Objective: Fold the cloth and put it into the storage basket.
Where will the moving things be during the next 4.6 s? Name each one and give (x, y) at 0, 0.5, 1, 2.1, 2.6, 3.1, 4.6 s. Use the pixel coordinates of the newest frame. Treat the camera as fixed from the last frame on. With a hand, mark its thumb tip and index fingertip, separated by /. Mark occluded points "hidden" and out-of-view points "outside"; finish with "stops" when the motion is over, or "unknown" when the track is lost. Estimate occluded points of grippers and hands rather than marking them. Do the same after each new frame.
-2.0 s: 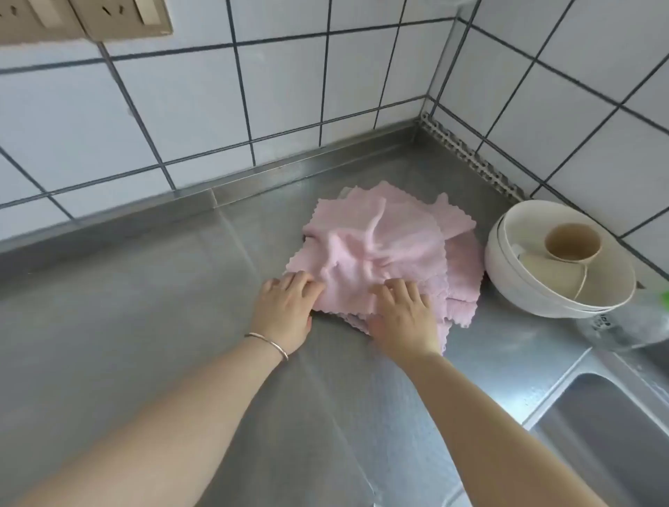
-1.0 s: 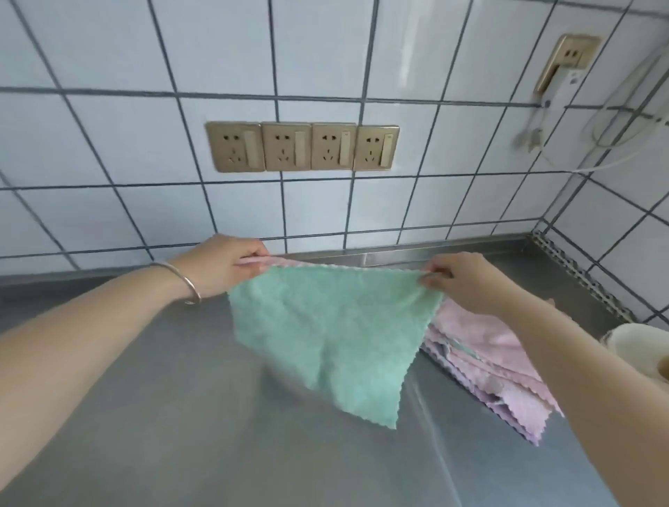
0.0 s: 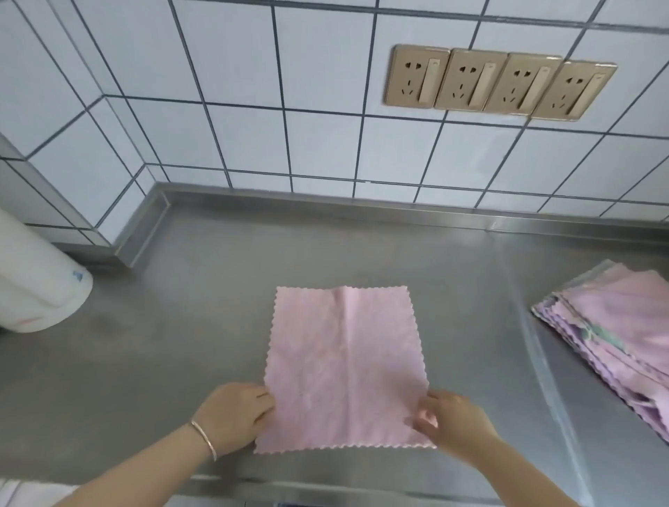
pink and green cloth: (346, 364) (347, 367) (346, 360) (347, 370) (349, 345) (349, 343) (336, 308)
left hand: (273, 416)/(258, 418) (276, 299)/(277, 305) (297, 319)/(295, 315) (263, 403)/(276, 402) (285, 311)/(282, 314) (291, 303)/(281, 312) (334, 295)/(323, 307)
right hand: (405, 407)/(417, 412) (414, 318)/(418, 320) (394, 338)/(399, 326) (425, 418)/(429, 437) (414, 333)/(417, 345) (414, 329)/(413, 339) (336, 339)/(327, 324)

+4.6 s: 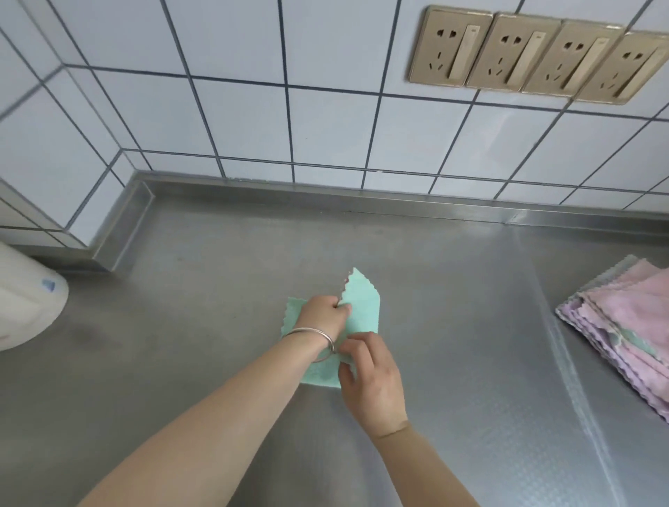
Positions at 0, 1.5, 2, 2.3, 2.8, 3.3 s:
pink and green cloth: (350, 319) (325, 340) (323, 345) (352, 350) outside hidden
left hand: (348, 306)/(338, 322) (323, 353)/(300, 305) (296, 336)/(282, 341) (337, 332)/(327, 332) outside unknown
right hand: (354, 360)/(345, 344) (341, 396)/(338, 370) (347, 347)/(353, 358) (381, 360)/(391, 350) outside unknown

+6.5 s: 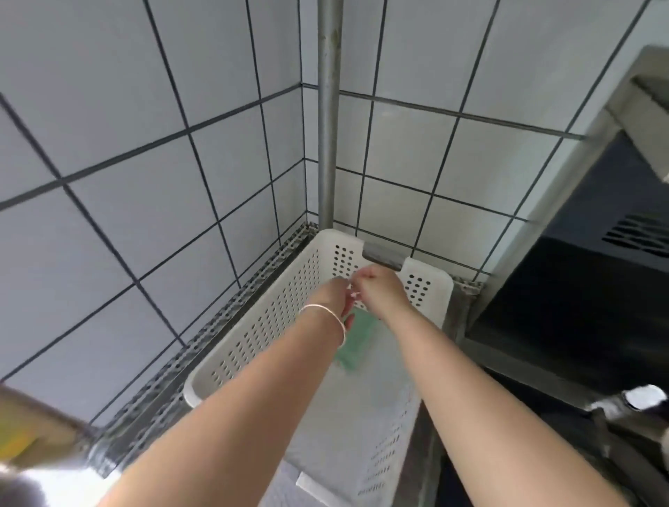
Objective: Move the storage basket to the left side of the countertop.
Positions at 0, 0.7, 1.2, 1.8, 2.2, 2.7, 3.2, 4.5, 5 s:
white perforated storage basket: (334, 371) (326, 369) (316, 378) outside hidden hidden hidden hidden hidden
left hand: (344, 287)/(349, 291) (254, 433)/(256, 443) (187, 451)/(218, 458) unknown
right hand: (354, 280)/(345, 286) (399, 261)/(401, 245) (373, 265)/(384, 266) (184, 480)/(194, 489) unknown

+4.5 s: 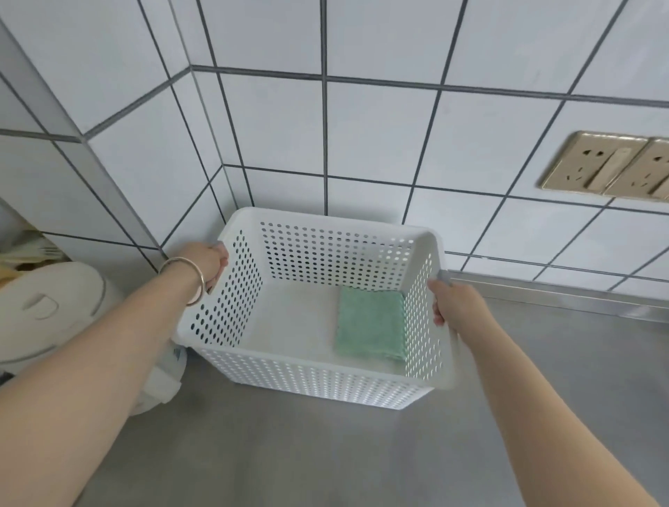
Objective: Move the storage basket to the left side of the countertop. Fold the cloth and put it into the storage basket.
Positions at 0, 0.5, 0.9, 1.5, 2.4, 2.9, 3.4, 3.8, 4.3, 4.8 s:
pink and green cloth: outside outside outside outside outside outside outside (560, 372) (567, 393) (542, 445)
white perforated storage basket: (319, 308) (316, 292) (305, 292) (277, 272) stops
left hand: (214, 262)/(224, 267) (213, 233)/(220, 246) (256, 225)/(247, 209) outside outside outside outside (535, 282)/(528, 281) (498, 419)/(505, 421) (484, 471)/(486, 471)
right hand: (431, 282)/(432, 304) (419, 261)/(417, 278) (413, 259)/(413, 275) outside outside outside outside outside outside outside/(599, 496)

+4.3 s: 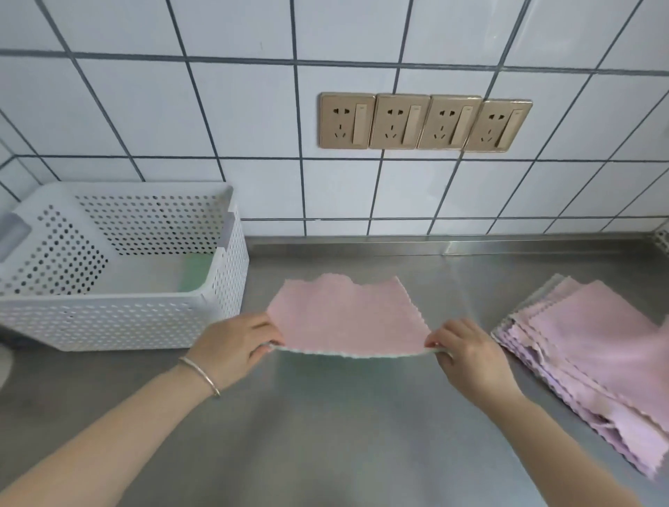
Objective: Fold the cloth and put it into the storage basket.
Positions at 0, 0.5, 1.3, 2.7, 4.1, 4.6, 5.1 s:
pink and green cloth: (348, 317) (347, 367) (343, 362) (350, 407) (348, 376) (347, 381) (318, 371)
left hand: (270, 345)/(281, 346) (295, 399)/(297, 399) (279, 316)/(271, 315) (266, 450)/(258, 461) (318, 373)/(311, 358) (353, 409)/(344, 363) (371, 341)/(367, 355)
right hand: (444, 351)/(432, 350) (386, 401)/(396, 398) (405, 324)/(411, 316) (438, 449)/(457, 457) (418, 370)/(442, 362) (416, 406)/(427, 406) (367, 403)/(366, 390)

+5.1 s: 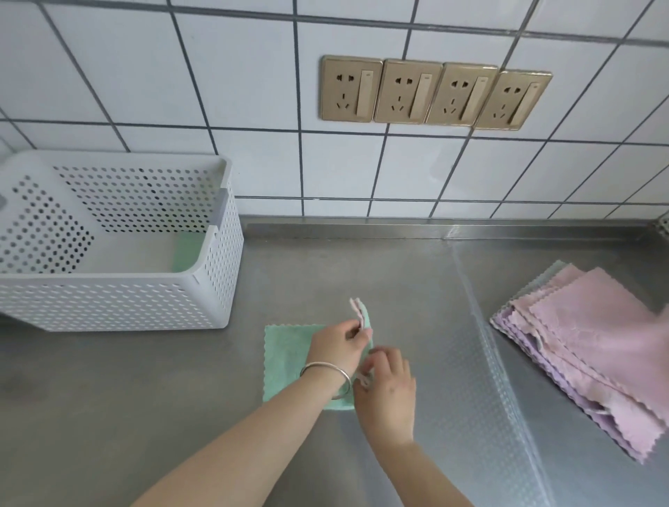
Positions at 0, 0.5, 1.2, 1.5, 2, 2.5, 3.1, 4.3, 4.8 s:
pink and green cloth: (314, 355) (306, 360) (302, 365) (302, 365) (308, 360) (304, 370) (195, 274) (124, 262) (98, 258)
left hand: (369, 325)/(365, 339) (280, 335)/(280, 352) (270, 339)/(268, 345) (276, 349)/(264, 330) (309, 376)/(303, 349) (273, 369)/(260, 365) (149, 275)/(113, 274) (76, 268)/(85, 263) (108, 223)/(109, 229)
right hand: (364, 387)/(364, 374) (326, 431)/(314, 366) (329, 442)/(319, 374) (311, 413)/(316, 382) (316, 371)/(332, 357) (334, 382)/(342, 358) (265, 275)/(268, 287) (162, 259)/(159, 266) (121, 213)/(131, 215)

